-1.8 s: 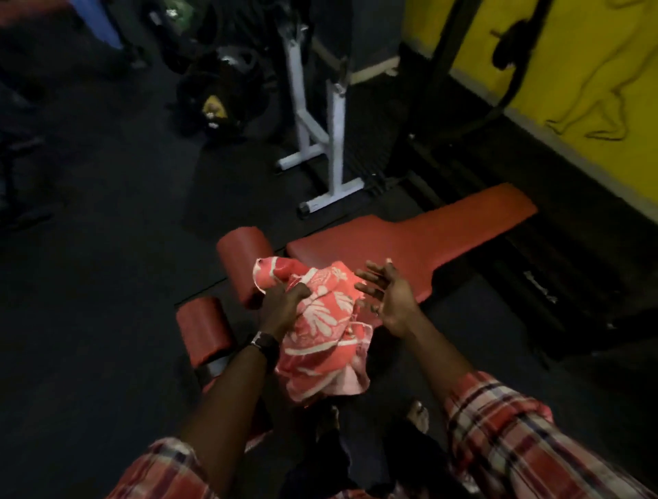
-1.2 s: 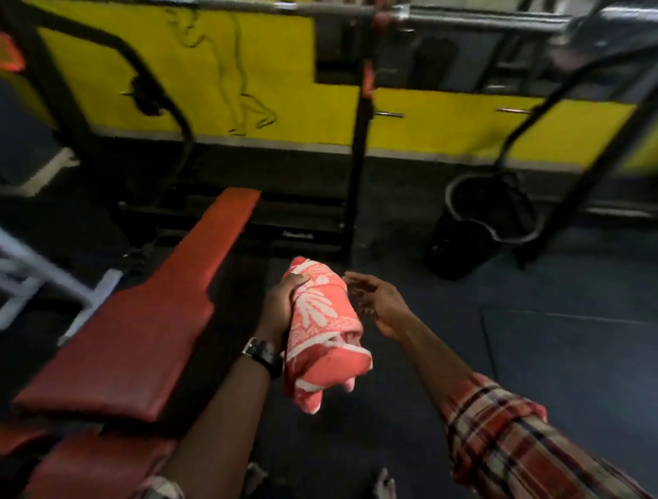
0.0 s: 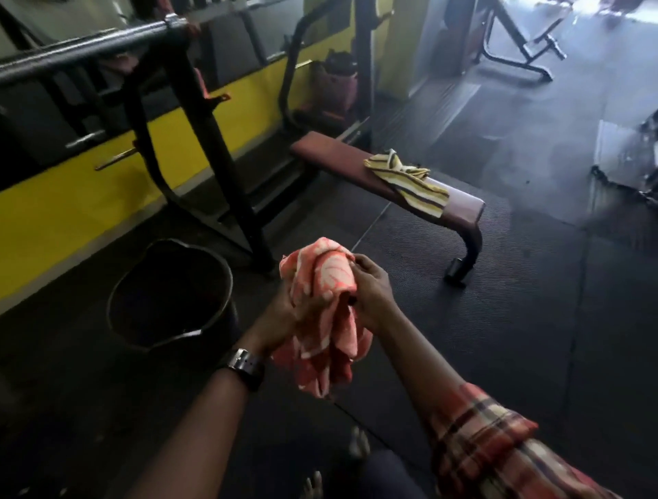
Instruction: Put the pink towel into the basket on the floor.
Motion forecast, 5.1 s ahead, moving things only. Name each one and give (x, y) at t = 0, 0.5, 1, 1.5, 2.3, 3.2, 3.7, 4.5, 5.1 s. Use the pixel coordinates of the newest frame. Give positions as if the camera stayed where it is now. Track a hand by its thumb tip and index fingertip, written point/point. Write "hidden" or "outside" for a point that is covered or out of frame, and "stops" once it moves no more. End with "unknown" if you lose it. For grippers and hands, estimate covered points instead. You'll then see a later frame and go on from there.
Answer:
pink patterned towel: (323, 309) (340, 246) (327, 206) (320, 198) (317, 214) (267, 232) (159, 257) (171, 300) (191, 320)
yellow, white and purple striped towel: (407, 183) (407, 183) (407, 183) (406, 175) (399, 179) (309, 176) (222, 151) (145, 194) (144, 245)
left hand: (333, 297)/(318, 259) (354, 184)/(338, 170) (343, 146)/(331, 139) (336, 139)/(326, 136) (336, 147)/(329, 142) (276, 157)/(264, 161) (131, 123)/(117, 147) (98, 245)/(99, 248) (76, 274)/(73, 281)
right hand: (343, 263)/(339, 262) (364, 159)/(356, 158) (374, 132)/(369, 136) (386, 146)/(385, 152) (381, 156)/(386, 162) (312, 150)/(312, 149) (214, 123)/(209, 117) (130, 176)/(123, 173) (122, 233)/(123, 240)

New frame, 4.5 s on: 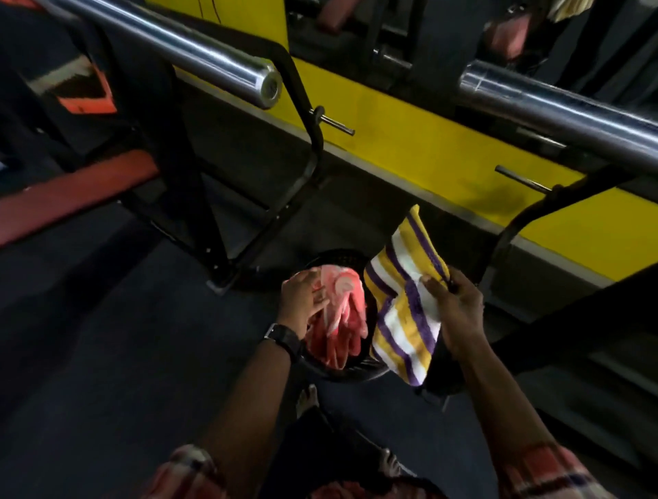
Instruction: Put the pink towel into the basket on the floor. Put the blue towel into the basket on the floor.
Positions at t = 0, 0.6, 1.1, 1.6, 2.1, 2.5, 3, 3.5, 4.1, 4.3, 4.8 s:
pink patterned towel: (336, 312) (316, 340) (316, 340) hidden hidden hidden hidden hidden hidden hidden hidden
yellow, white and purple striped towel: (406, 298) (351, 302) (312, 357) hidden hidden hidden hidden hidden hidden hidden hidden
left hand: (317, 273)/(322, 269) (270, 275)/(271, 269) (126, 330)/(124, 320) outside outside outside unknown
right hand: (424, 276)/(429, 264) (363, 273)/(359, 273) (201, 273)/(195, 273) outside outside outside outside outside outside outside outside

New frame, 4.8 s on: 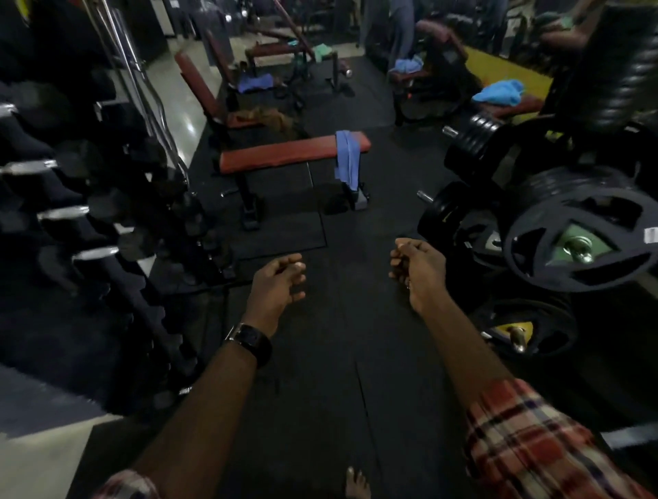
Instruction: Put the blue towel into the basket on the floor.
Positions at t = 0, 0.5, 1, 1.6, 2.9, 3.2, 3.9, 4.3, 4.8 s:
periwinkle blue towel: (347, 158) (347, 158) (347, 158) (347, 158) (358, 137) (393, 111) (442, 116) (449, 121) (459, 117)
bright sky-blue towel: (500, 93) (500, 93) (500, 93) (500, 93) (500, 93) (500, 93) (500, 93) (496, 92) (488, 82)
left hand: (298, 263)/(301, 257) (304, 147)/(307, 142) (329, 102)/(330, 100) (349, 104)/(351, 104) (362, 100)/(361, 106) (396, 74)/(398, 75) (451, 79)/(451, 75) (462, 87)/(462, 88) (473, 81)/(472, 83)
right hand: (401, 245)/(396, 244) (357, 142)/(355, 138) (372, 97)/(370, 93) (374, 98)/(373, 96) (390, 88)/(389, 87) (426, 74)/(425, 71) (487, 73)/(491, 74) (485, 90)/(504, 90) (492, 84)/(499, 77)

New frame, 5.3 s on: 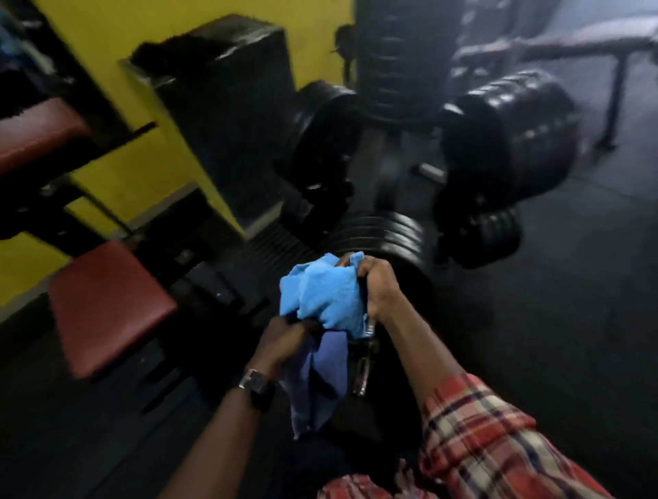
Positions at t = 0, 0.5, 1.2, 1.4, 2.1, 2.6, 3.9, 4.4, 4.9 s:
periwinkle blue towel: (315, 379) (612, 350) outside outside outside outside outside outside outside
bright sky-blue towel: (325, 291) (624, 266) outside outside outside outside outside outside outside
left hand: (319, 328)/(321, 329) (594, 278)/(592, 284) outside outside outside outside outside outside outside
right hand: (353, 278)/(342, 275) outside outside outside outside outside outside outside outside

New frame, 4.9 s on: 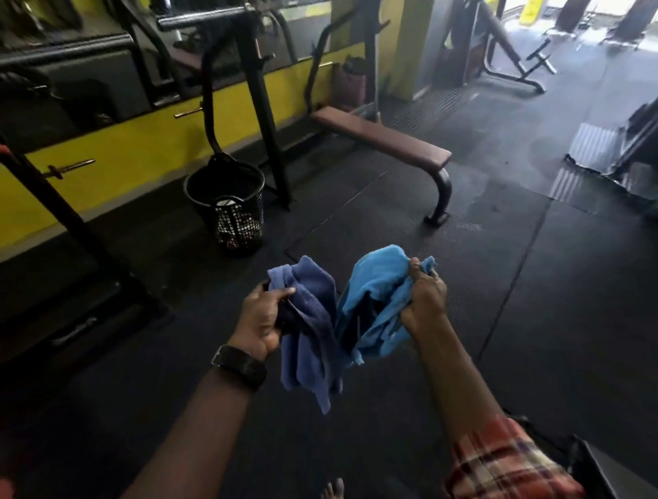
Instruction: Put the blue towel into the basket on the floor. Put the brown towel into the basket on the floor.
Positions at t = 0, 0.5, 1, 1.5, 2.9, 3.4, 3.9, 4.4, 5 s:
periwinkle blue towel: (307, 327) (266, 194) (220, 137) (197, 110) hidden hidden hidden hidden hidden
bright sky-blue towel: (376, 301) (316, 192) (265, 141) (233, 109) (230, 117) hidden hidden hidden hidden
left hand: (296, 290)/(291, 276) (255, 167)/(245, 166) (205, 118)/(202, 114) (190, 106)/(190, 103) (183, 160)/(174, 159) (270, 263)/(263, 264) outside unknown
right hand: (408, 260)/(404, 264) (332, 142)/(329, 145) (272, 97)/(269, 105) (232, 71)/(231, 74) (167, 138)/(160, 138) (197, 232)/(195, 231) outside unknown

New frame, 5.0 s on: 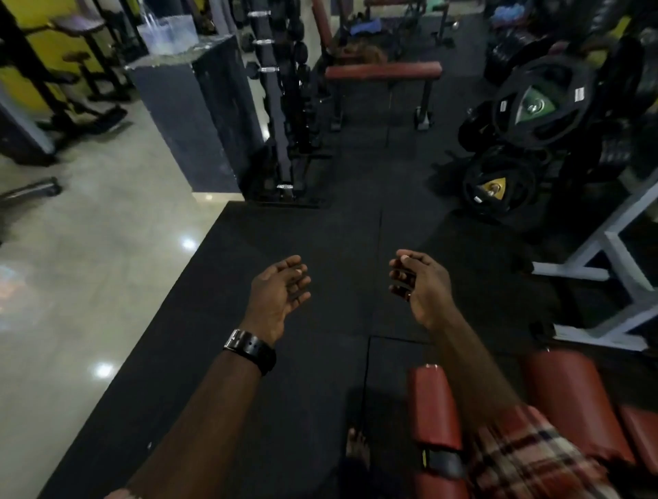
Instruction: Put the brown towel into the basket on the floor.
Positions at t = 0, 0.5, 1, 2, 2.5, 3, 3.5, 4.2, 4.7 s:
left hand: (297, 272)/(301, 260) (320, 142)/(321, 134) (363, 68)/(366, 63) (418, 16)/(417, 15) (450, 1)/outside outside outside outside outside
right hand: (404, 258)/(397, 253) (377, 133)/(372, 130) (406, 68)/(403, 66) (451, 13)/(451, 11) (479, 1)/outside outside outside outside outside

